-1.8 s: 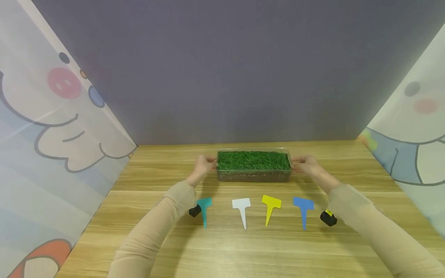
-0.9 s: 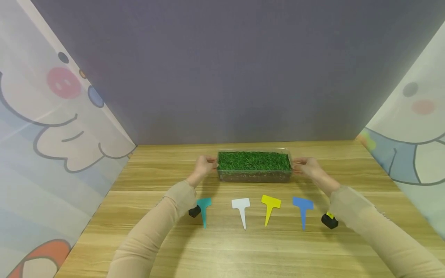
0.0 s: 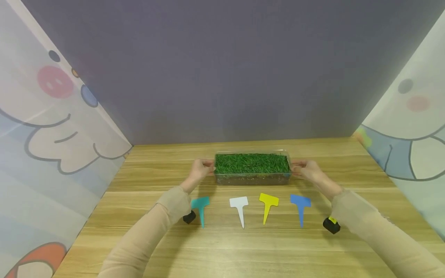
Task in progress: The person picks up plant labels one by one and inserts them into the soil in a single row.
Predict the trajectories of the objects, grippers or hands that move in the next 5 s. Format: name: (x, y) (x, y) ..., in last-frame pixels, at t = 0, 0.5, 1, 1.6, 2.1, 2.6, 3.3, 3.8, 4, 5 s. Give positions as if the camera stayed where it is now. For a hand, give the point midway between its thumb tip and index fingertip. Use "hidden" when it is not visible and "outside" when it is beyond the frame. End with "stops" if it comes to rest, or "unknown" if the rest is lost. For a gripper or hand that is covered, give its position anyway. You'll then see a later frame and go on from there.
right hand: (296, 167) (296, 167) (302, 168) (302, 196) (301, 204) (299, 205) (300, 205) (300, 205) (301, 206) (305, 200)

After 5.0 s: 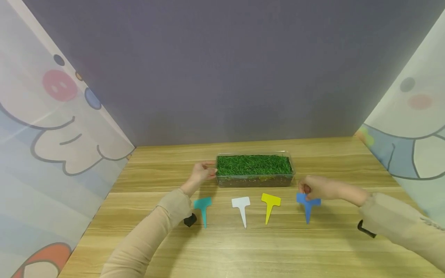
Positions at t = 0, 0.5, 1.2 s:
blue plant label: (308, 205) (306, 188) (303, 164)
right hand: (307, 202) (307, 185) (303, 162)

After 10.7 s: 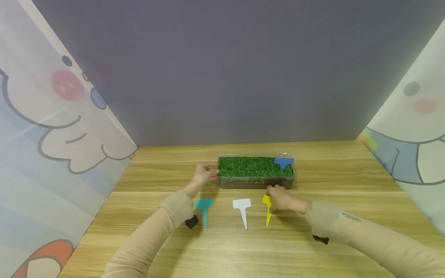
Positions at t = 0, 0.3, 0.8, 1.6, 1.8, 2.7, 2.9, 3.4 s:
yellow plant label: (270, 205) (269, 206) (271, 207) (275, 208) (273, 209) (274, 188) (274, 184) (271, 171)
right hand: (269, 209) (269, 210) (271, 209) (277, 207) (276, 206) (276, 186) (275, 180) (271, 167)

